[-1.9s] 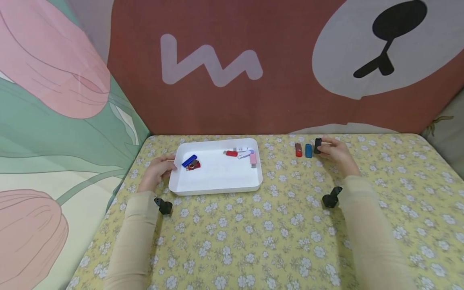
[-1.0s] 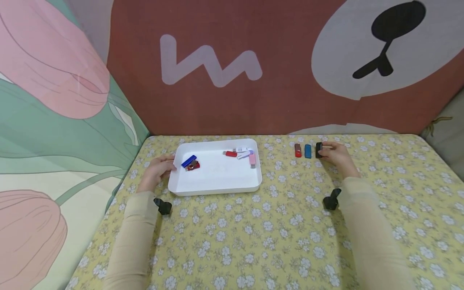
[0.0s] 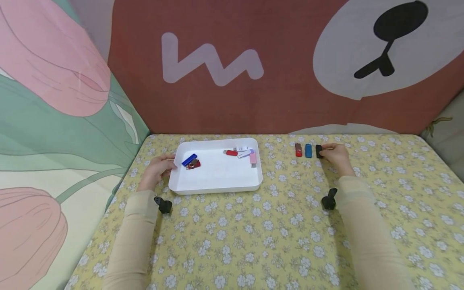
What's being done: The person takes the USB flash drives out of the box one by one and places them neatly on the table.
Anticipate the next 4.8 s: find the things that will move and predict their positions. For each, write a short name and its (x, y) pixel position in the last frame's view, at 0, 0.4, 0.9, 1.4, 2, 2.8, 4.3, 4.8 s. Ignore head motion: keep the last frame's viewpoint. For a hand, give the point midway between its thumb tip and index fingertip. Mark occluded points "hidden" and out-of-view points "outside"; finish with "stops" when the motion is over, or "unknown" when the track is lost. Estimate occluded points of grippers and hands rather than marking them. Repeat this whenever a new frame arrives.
white and purple USB flash drive: (246, 154) (246, 154) (246, 154) (246, 154) (246, 154) (241, 155) (237, 163) (236, 162)
right hand: (323, 149) (327, 146) (305, 138) (272, 138) (247, 144) (244, 151) (238, 162) (237, 163)

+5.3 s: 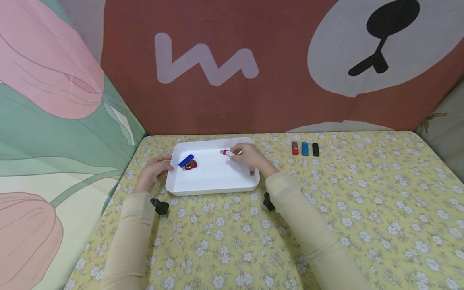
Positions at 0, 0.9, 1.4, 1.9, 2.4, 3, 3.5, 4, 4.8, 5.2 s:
white and purple USB flash drive: (232, 154) (250, 142) (269, 141) (284, 140) (299, 139) (314, 140) (320, 142) (325, 146) (326, 150) (326, 150)
right hand: (232, 156) (250, 137) (269, 135) (285, 133) (302, 133) (317, 135) (324, 137) (329, 141) (330, 145) (330, 147)

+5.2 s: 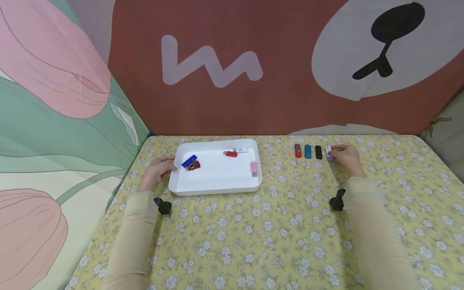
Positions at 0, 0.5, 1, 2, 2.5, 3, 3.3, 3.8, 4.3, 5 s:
right hand: (333, 150) (335, 152) (320, 139) (258, 148) (249, 157) (249, 163) (251, 164) (251, 165) (250, 169) (252, 172)

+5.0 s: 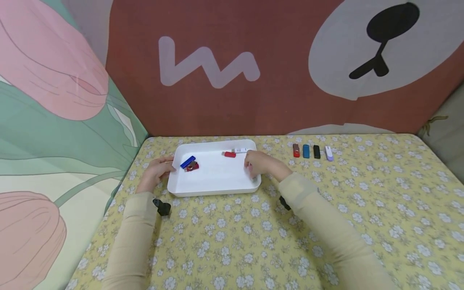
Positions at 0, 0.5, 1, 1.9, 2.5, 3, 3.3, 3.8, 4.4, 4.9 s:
pink USB flash drive: (252, 174) (249, 170) (246, 167) (242, 156) (249, 149) (257, 147) (259, 150) (264, 152) (277, 159) (288, 160)
right hand: (250, 172) (249, 172) (247, 165) (247, 154) (250, 149) (259, 147) (261, 148) (266, 148) (278, 154) (290, 154)

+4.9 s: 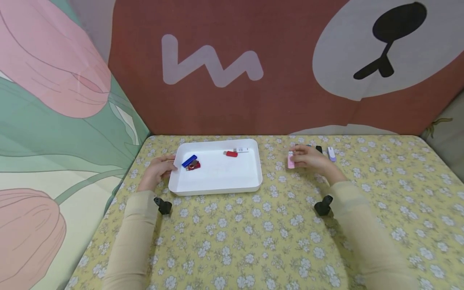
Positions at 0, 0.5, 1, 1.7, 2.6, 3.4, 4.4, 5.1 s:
pink USB flash drive: (291, 160) (302, 161) (301, 164) stops
right hand: (292, 154) (303, 156) (303, 159) (302, 161) (302, 161) (303, 162) (297, 146) (261, 145)

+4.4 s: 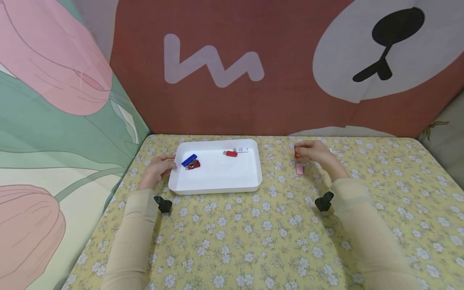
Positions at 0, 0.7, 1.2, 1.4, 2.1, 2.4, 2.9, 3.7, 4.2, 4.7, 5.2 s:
white USB flash drive: (241, 150) (241, 150) (241, 150) (241, 150) (243, 156) (243, 160) (242, 160) (241, 160) (242, 152) (246, 148) (250, 146)
right hand: (297, 147) (261, 145) (247, 150) (248, 152) (249, 155) (247, 157) (247, 159) (245, 160) (244, 152) (248, 148) (252, 143)

